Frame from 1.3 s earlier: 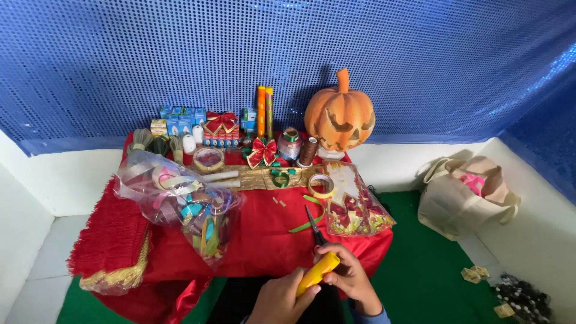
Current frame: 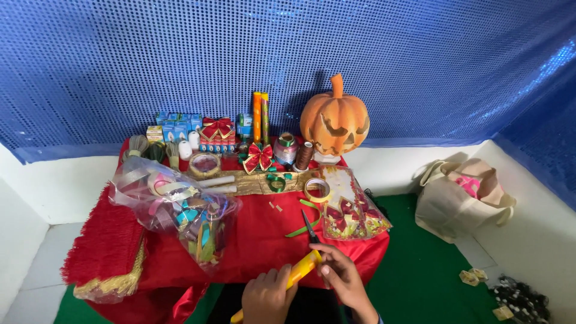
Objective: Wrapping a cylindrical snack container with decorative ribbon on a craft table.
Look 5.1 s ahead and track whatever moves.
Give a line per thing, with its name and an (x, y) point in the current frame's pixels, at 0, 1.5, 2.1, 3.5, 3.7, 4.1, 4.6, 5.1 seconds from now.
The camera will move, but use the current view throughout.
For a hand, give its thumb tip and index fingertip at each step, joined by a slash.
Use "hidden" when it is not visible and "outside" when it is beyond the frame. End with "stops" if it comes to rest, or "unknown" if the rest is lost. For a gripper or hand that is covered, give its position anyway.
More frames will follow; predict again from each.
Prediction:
left hand: (292, 281)/(285, 265) (305, 291)/(288, 287) (307, 287)/(290, 281) (303, 285)/(287, 283) (302, 285)/(286, 283) (303, 284)/(285, 283) (304, 288)/(286, 286) (306, 289)/(287, 287)
right hand: (320, 266)/(313, 246) (320, 271)/(314, 259) (324, 268)/(318, 261) (325, 275)/(317, 260) stops

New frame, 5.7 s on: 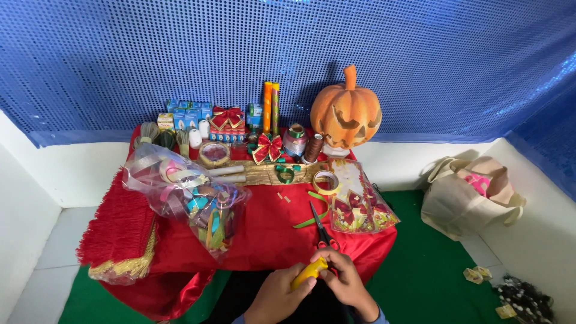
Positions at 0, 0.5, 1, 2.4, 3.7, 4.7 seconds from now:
yellow cylindrical tube: (299, 281) (304, 291) (306, 284) (308, 272) (304, 281) (264, 287)
left hand: (311, 282)/(305, 284) (308, 277)/(310, 264) (317, 270)/(319, 286) (309, 265)/(313, 281) (302, 266)/(310, 283) (260, 286)/(269, 295)
right hand: (324, 276)/(312, 261) (327, 271)/(315, 259) (321, 273)/(311, 263) (316, 269)/(314, 259) (314, 271)/(310, 264) (290, 196)/(288, 193)

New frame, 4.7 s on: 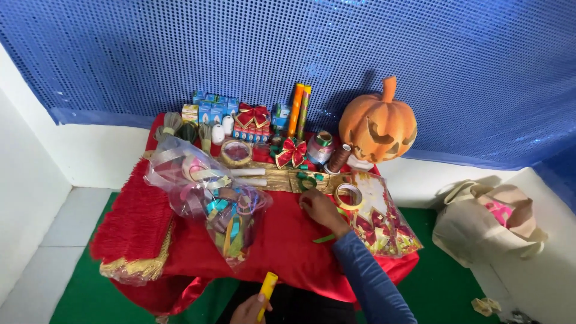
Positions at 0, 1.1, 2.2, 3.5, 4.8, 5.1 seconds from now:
left hand: (261, 296)/(269, 306) (268, 305)/(274, 317) stops
right hand: (303, 206)/(302, 202) (374, 209)/(379, 208) (303, 211)/(303, 206) (381, 202)/(384, 205) (374, 205)/(382, 210) (379, 197)/(380, 201)

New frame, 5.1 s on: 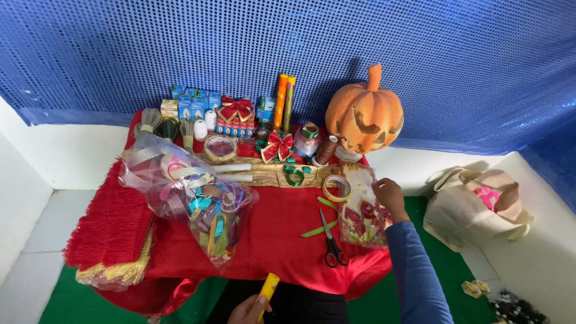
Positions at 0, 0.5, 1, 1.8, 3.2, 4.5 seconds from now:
yellow cylindrical tube: (265, 297) (275, 243) (290, 205) (295, 207) (288, 216) (287, 207)
left hand: (263, 297)/(269, 310) (280, 233)/(284, 225) (285, 195)/(299, 195) (298, 209)/(295, 186) (298, 201)/(296, 193) (297, 202)/(293, 190)
right hand: (374, 185)/(376, 190) (350, 179)/(350, 177) (315, 201)/(313, 194) (305, 205)/(304, 196) (308, 206)/(309, 184) (329, 265)/(331, 252)

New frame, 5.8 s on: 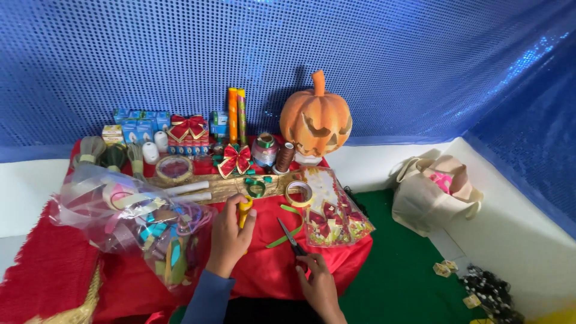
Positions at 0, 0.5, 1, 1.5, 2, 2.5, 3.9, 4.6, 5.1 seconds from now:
yellow cylindrical tube: (243, 221) (235, 222) (229, 229) (243, 258) (206, 274) (240, 288) outside (4, 193) (129, 165)
pink spool with cream ribbon: (116, 195) (116, 195) (116, 195) (116, 195) hidden hidden outside (57, 165) (164, 163)
clear plastic bag of ribbons: (140, 225) (140, 225) (140, 225) (140, 225) (114, 232) (112, 238) (126, 229) stops
left hand: (253, 213)/(245, 201) (239, 203)/(235, 199) (238, 229)/(232, 215) (253, 257)/(245, 249) (213, 280)/(199, 247) (242, 293)/(242, 274) outside (33, 154)/(24, 149) (168, 151)/(158, 132)
right hand: (298, 271)/(299, 260) (273, 180)/(269, 174) (224, 166)/(220, 156) (148, 171)/(139, 159) (49, 193)/(24, 174) outside/(59, 234) (212, 111)/(207, 117) (221, 139)/(215, 145) (220, 155)/(216, 160)

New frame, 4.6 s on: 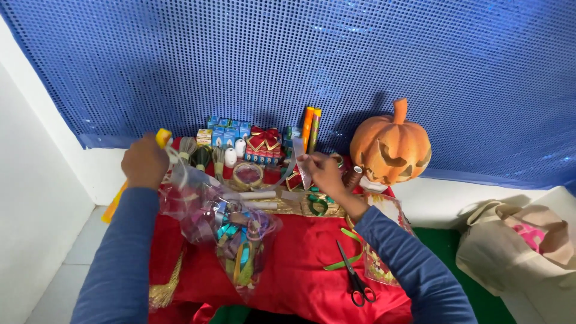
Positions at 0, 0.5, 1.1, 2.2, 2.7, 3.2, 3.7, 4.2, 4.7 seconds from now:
yellow cylindrical tube: (135, 177) (223, 167) (242, 180) (286, 285) (307, 300) (322, 302) (324, 305) (327, 306) (326, 310)
sheer white ribbon: (301, 162) (296, 170) (320, 178) (313, 291) (333, 318) (343, 293) (353, 293) (347, 292) (346, 291)
pink spool with cream ribbon: (171, 160) (251, 170) (259, 162) (252, 165) stops
left hand: (158, 149)/(153, 145) (255, 160)/(249, 142) (264, 155)/(256, 151) (296, 247)/(299, 244) (329, 282)/(328, 287) (341, 301)/(336, 301) (347, 305)/(339, 280) (345, 300)/(343, 293) (342, 310)/(343, 299)
right hand: (306, 157)/(298, 161) (301, 171)/(296, 175) (327, 178)/(323, 173) unknown

